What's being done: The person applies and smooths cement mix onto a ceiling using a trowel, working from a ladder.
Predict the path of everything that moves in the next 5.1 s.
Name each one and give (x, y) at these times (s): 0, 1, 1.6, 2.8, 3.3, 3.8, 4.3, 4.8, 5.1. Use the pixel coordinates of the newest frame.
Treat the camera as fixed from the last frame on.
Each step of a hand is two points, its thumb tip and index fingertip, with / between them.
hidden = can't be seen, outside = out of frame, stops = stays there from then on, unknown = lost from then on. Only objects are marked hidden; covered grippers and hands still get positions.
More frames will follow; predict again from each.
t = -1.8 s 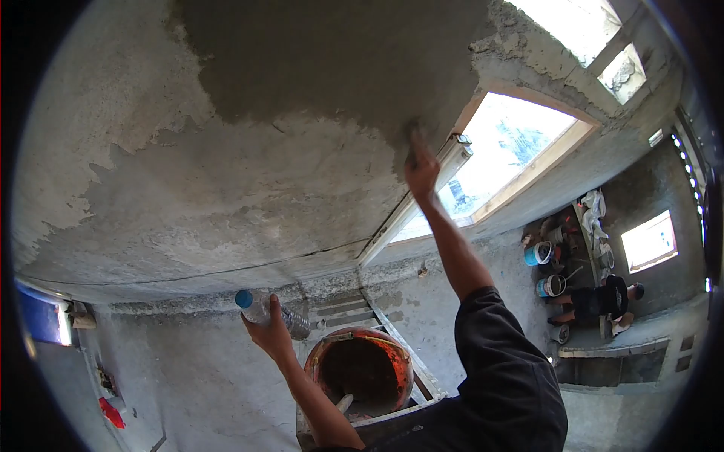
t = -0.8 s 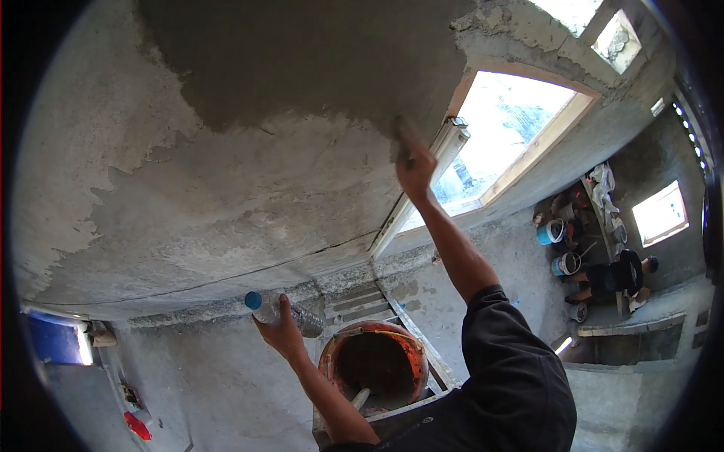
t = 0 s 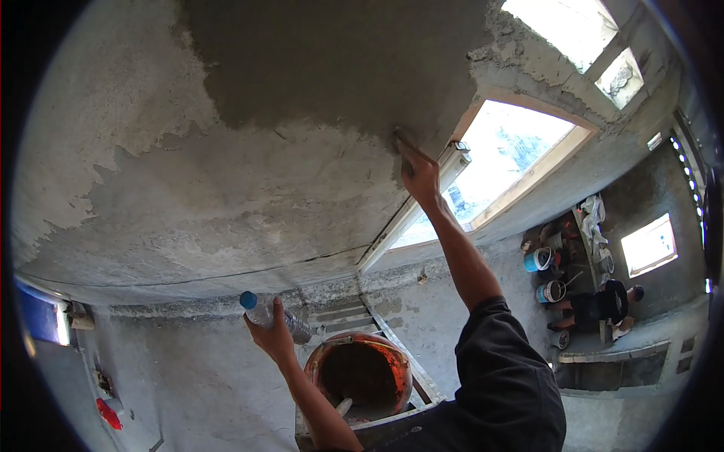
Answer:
flat grey cement smoothing pad: (402, 145) (449, 112) (425, 123) (432, 118) (437, 113) (433, 118) (434, 127) (406, 151) (438, 125)
right hand: (418, 152)/(407, 134) (446, 126)/(446, 107) (430, 135)/(431, 117) (436, 135)/(437, 118) (434, 131)/(434, 113) (432, 138)/(432, 121) (433, 142)/(433, 125) (414, 155)/(410, 140) (438, 140)/(437, 124)

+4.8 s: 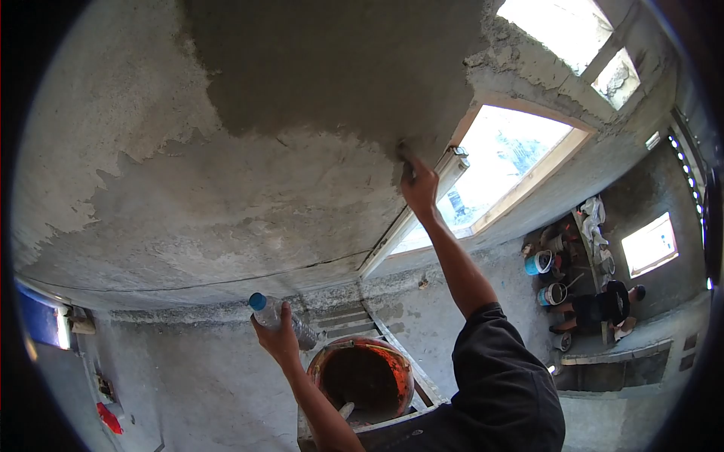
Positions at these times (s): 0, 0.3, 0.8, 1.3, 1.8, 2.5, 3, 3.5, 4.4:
flat grey cement smoothing pad: (405, 157) (436, 131) (430, 127) (445, 104) (425, 133) (455, 123) (432, 148) (422, 133) (400, 112)
right hand: (413, 161)/(409, 146) (436, 145)/(435, 129) (428, 143)/(427, 126) (439, 115)/(443, 100) (425, 144)/(425, 130) (450, 136)/(451, 120) (432, 156)/(429, 142) (422, 144)/(420, 126) (401, 133)/(399, 106)

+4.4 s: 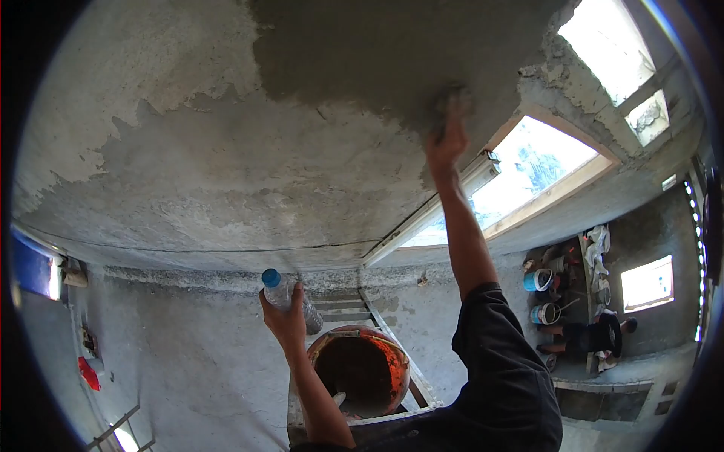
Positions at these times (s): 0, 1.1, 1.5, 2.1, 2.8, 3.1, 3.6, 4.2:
flat grey cement smoothing pad: (448, 106) (417, 134) (396, 141) (430, 144) (460, 111) (454, 125) (458, 126) (469, 101)
right hand: (444, 128)/(448, 100) (422, 152)/(420, 121) (416, 159)/(407, 130) (439, 162)/(433, 132) (463, 132)/(466, 101) (449, 147)/(450, 116) (459, 145)/(461, 115) (463, 114)/(467, 88)

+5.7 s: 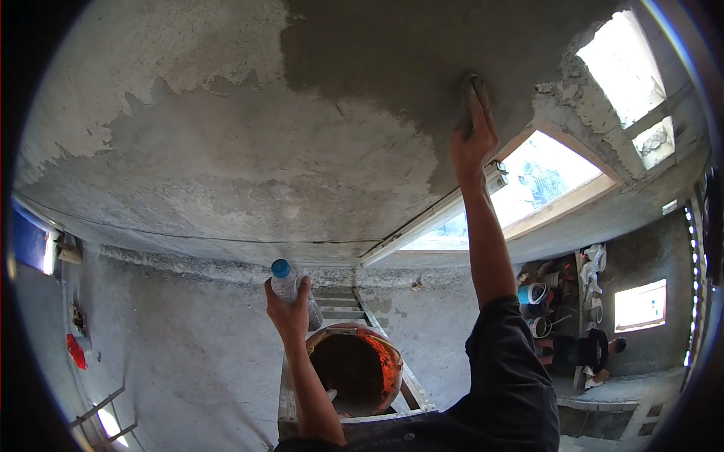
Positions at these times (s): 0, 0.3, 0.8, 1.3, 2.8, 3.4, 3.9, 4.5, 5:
flat grey cement smoothing pad: (471, 95) (436, 155) (439, 164) (438, 162) (434, 149) (432, 154) (425, 156) (457, 132) (413, 197)
right hand: (465, 126)/(467, 93) (442, 168)/(436, 143) (445, 179)/(434, 153) (445, 177)/(439, 151) (439, 165)/(421, 144) (440, 172)/(427, 149) (433, 171)/(423, 149) (455, 147)/(456, 125) (427, 198)/(425, 185)

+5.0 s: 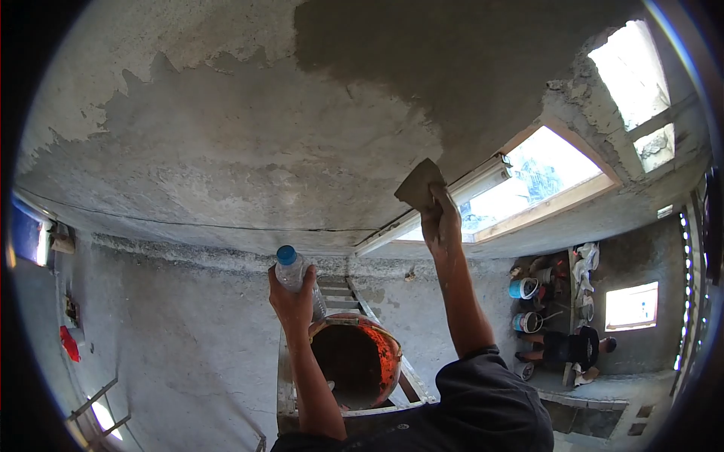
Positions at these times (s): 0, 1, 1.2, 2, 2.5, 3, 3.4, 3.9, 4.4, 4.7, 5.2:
flat grey cement smoothing pad: (420, 185) (482, 108) (430, 127) (449, 119) (465, 120) (464, 110) (456, 122) (473, 121) (447, 110) (424, 136) (432, 148)
right hand: (434, 187)/(433, 173) (474, 125)/(482, 100) (437, 149)/(430, 123) (440, 145)/(443, 119) (453, 141)/(459, 117) (455, 137)/(459, 108) (451, 146)/(444, 118) (462, 144)/(462, 119) (441, 140)/(436, 114) (433, 158)/(421, 136) (439, 166)/(429, 146)

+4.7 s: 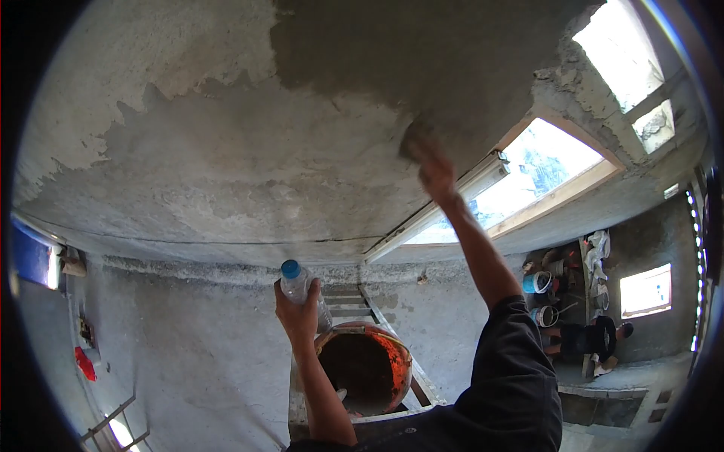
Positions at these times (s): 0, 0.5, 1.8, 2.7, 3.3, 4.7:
flat grey cement smoothing pad: (415, 141) (424, 152) (411, 148) (425, 141) (434, 87) (437, 86)
right hand: (427, 162)/(411, 141) (434, 169)/(421, 150) (422, 167)/(404, 152) (438, 155)/(416, 143) (441, 128)/(419, 111) (444, 122)/(427, 103)

